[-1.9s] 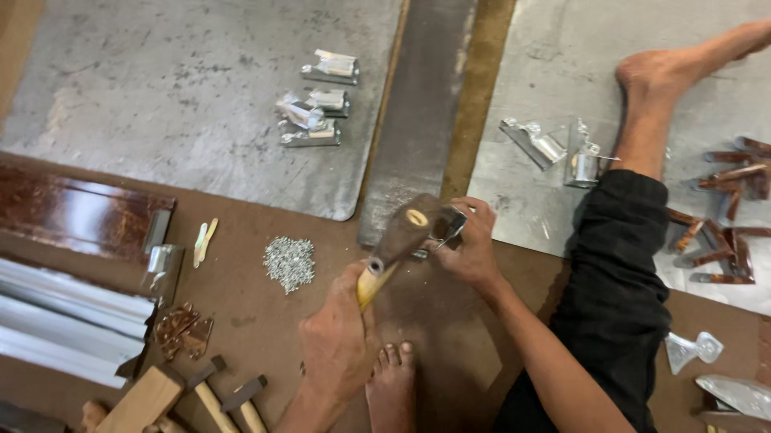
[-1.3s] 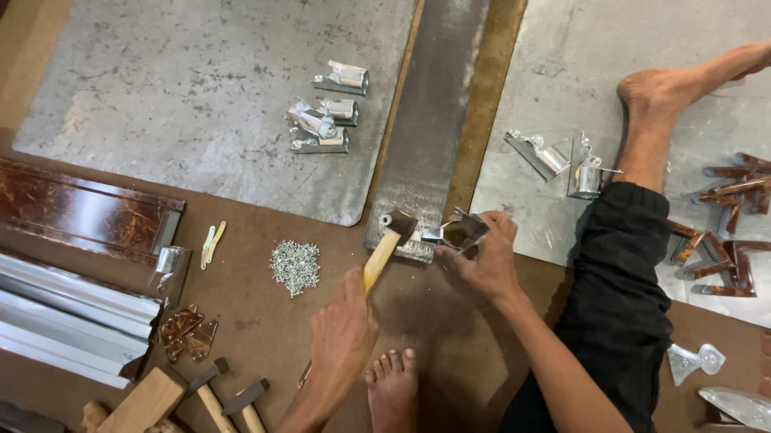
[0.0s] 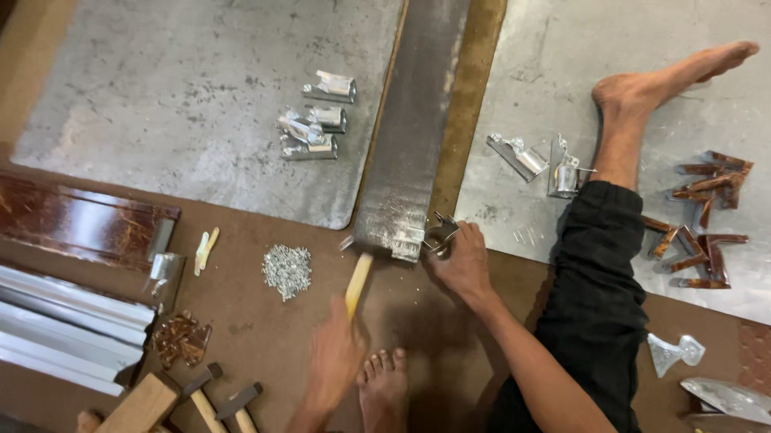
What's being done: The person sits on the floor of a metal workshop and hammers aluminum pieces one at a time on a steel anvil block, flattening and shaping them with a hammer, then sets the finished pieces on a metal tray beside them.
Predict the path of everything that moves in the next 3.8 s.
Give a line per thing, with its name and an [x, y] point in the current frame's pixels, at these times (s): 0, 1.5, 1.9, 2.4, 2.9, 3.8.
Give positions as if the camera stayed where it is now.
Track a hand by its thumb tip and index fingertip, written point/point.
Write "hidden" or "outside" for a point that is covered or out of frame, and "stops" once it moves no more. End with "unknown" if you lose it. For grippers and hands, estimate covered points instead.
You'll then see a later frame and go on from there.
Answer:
yellow-handled hammer: [358, 283] [331, 347] [340, 340] [377, 314] [378, 287] [376, 275]
aluminum latch piece: [438, 238] [450, 277] [433, 275] [433, 273] [434, 274] [419, 247]
left hand: [358, 319]/[345, 304] [378, 285]/[384, 263] [338, 361]/[329, 352] [364, 317]/[361, 296] [370, 318]/[363, 300] [387, 307]/[365, 316]
right hand: [428, 246]/[435, 232] [423, 292]/[429, 274] [418, 296]/[423, 278] [422, 295]/[422, 271] [422, 295]/[421, 272] [396, 278]/[406, 244]

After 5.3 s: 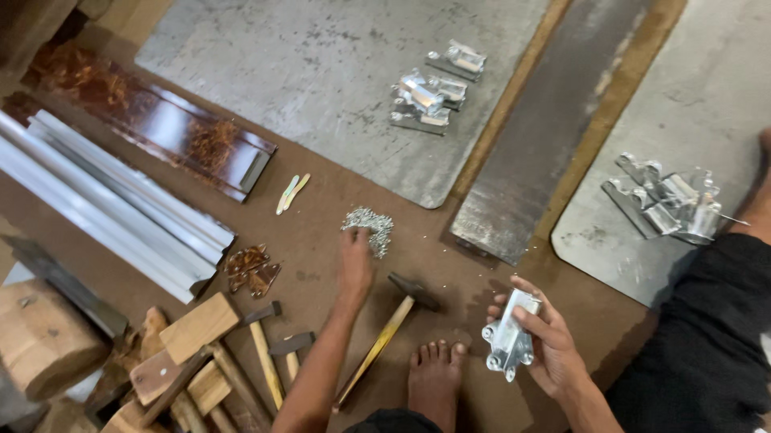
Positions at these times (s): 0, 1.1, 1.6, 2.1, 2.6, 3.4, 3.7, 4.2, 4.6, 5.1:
yellow-handled hammer: [388, 330] [388, 330] [388, 330] [388, 330] [399, 316] [493, 323] [492, 307] [489, 307] [472, 280] [515, 296]
aluminum latch piece: [511, 333] [535, 334] [488, 364] [489, 350] [508, 306] [500, 283] [505, 295] [500, 282] [499, 293] [492, 285]
left hand: [368, 255]/[373, 231] [504, 273]/[517, 267] [474, 286]/[497, 320] [449, 283]/[469, 295] [393, 335]/[386, 324] [465, 315]/[470, 292] [484, 353]/[481, 335] [472, 329]/[477, 305] [453, 305]/[446, 285] [498, 313]/[485, 304]
right hand: [518, 310]/[514, 283] [547, 316]/[532, 304] [499, 349]/[477, 333] [488, 338]/[477, 328] [509, 295]/[507, 301] [505, 288]/[504, 279] [503, 291]/[504, 276] [503, 289]/[504, 273] [501, 284]/[505, 284] [499, 289]/[501, 283]

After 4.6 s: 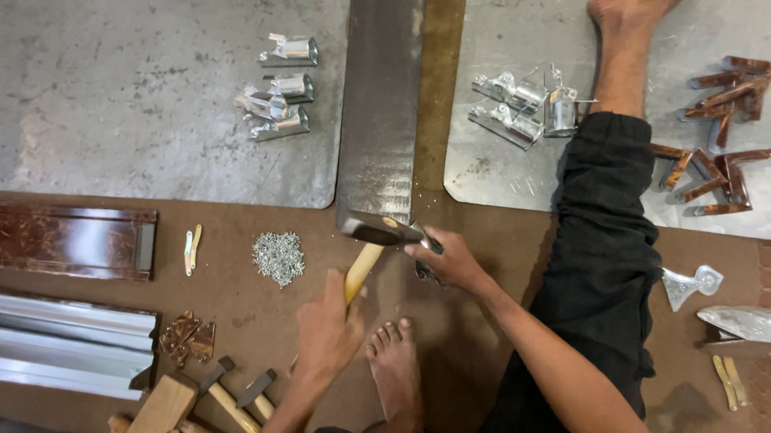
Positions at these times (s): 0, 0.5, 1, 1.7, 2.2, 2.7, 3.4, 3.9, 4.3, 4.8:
yellow-handled hammer: [364, 262] [395, 264] [351, 306] [342, 316] [342, 316] [342, 316] [342, 316] [346, 303] [382, 274] [373, 248]
aluminum latch piece: [425, 250] [415, 246] [424, 254] [430, 281] [436, 278] [434, 233] [457, 220] [439, 225] [443, 223] [434, 222]
left hand: [361, 291]/[347, 276] [392, 284]/[382, 279] [357, 326]/[345, 320] [438, 290]/[435, 279] [395, 308]/[396, 289] [272, 272]/[268, 267] [392, 238]/[388, 225] [359, 328]/[345, 314] [372, 287]/[362, 258] [366, 283]/[354, 257]
right hand: [409, 247]/[419, 243] [409, 252]/[414, 243] [410, 257]/[418, 240] [438, 239]/[426, 249] [420, 303]/[418, 283] [413, 244]/[423, 229] [426, 234]/[436, 218] [415, 242]/[420, 226] stops

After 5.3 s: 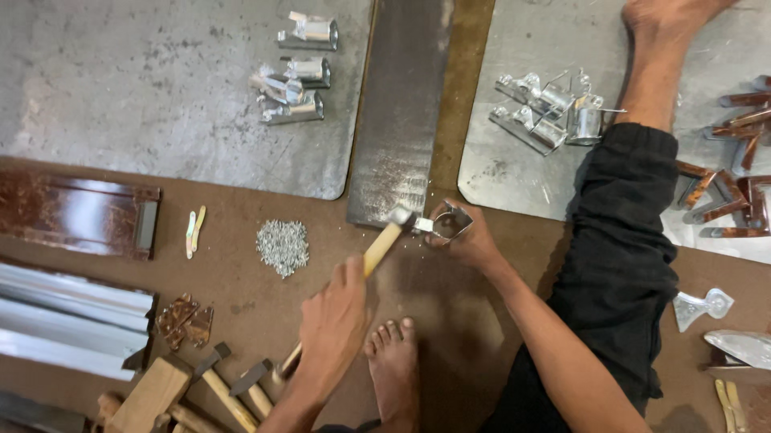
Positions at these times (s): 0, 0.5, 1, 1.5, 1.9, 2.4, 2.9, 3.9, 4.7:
yellow-handled hammer: [381, 248] [380, 246] [370, 263] [378, 237] [347, 271] [412, 248] [344, 263] [351, 281] [338, 314]
aluminum latch piece: [445, 224] [447, 222] [448, 219] [444, 205] [453, 210] [438, 205] [473, 169] [435, 186] [443, 247]
left hand: [370, 282]/[359, 267] [383, 286]/[374, 264] [378, 279]/[372, 274] [374, 270]/[358, 266] [363, 301]/[344, 292] [393, 271]/[386, 258] [361, 288]/[348, 285] [369, 305]/[350, 285] [414, 282]/[403, 246]
right hand: [422, 240]/[429, 224] [423, 236]/[428, 220] [428, 237]/[434, 225] [405, 231]/[416, 192] [438, 228]/[442, 204] [427, 231]/[438, 200] [461, 216]/[478, 166] [442, 228]/[442, 186] [419, 254]/[434, 217]

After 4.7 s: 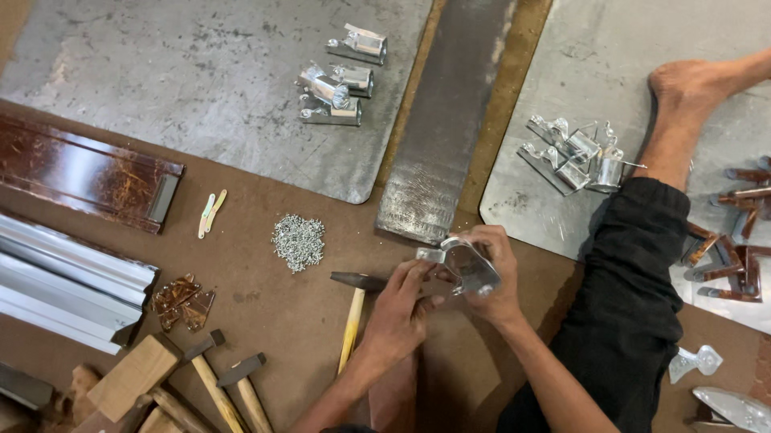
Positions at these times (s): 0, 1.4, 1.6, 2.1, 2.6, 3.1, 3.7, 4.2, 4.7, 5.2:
yellow-handled hammer: [353, 318] [379, 246] [343, 287] [327, 315] stops
aluminum latch piece: [463, 267] [446, 231] [459, 229] [486, 280] [514, 238] [545, 190] stops
aluminum latch piece: [324, 85] [324, 85] [324, 85] [324, 85] [324, 85] [317, 88] [533, 311] [459, 327] [428, 347] [422, 333]
left hand: [431, 297]/[427, 260] [379, 279]/[361, 239] [353, 315]/[336, 290] [307, 259]/[309, 240] [300, 252]/[305, 237] [290, 252]/[289, 242] [433, 255]/[439, 249] [430, 269]/[432, 261] [401, 280]/[429, 311] [395, 271]/[420, 289]
right hand: [440, 271]/[463, 237] [445, 233]/[440, 206] [449, 249]/[468, 203] [500, 316]/[495, 258] [453, 160]/[446, 122] [297, 99]/[296, 76] [566, 294]/[526, 273] [467, 325]/[450, 300] [423, 337]/[410, 324] [415, 328]/[408, 314]

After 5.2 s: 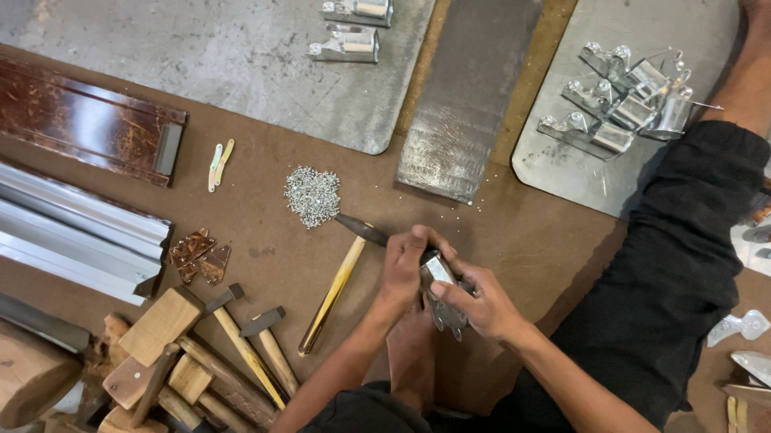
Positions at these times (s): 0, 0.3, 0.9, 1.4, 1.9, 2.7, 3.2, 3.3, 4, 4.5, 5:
yellow-handled hammer: [342, 274] [350, 262] [401, 259] [445, 249] [442, 269] [379, 263] [378, 274] stops
aluminum latch piece: [443, 290] [455, 262] [472, 231] [469, 250] [479, 242] [471, 232] [470, 255] [477, 262] [490, 243] [500, 203] [520, 207]
left hand: [417, 226]/[443, 245] [360, 278]/[328, 261] [384, 289]/[375, 268] [406, 275]/[405, 246] [418, 310]/[406, 290] [383, 290]/[364, 277] [448, 279]/[448, 255] [450, 281]/[451, 268] [353, 221]/[358, 207] [321, 209]/[324, 196] [451, 210]/[461, 203]
right hand: [437, 286]/[429, 270] [452, 260]/[451, 245] [466, 226]/[467, 213] [464, 226]/[461, 216] [467, 225]/[465, 216] [464, 231]/[470, 213] [461, 262]/[467, 240] [487, 251]/[470, 246] [461, 269]/[471, 242] [468, 209]/[486, 189] [486, 212]/[507, 194]

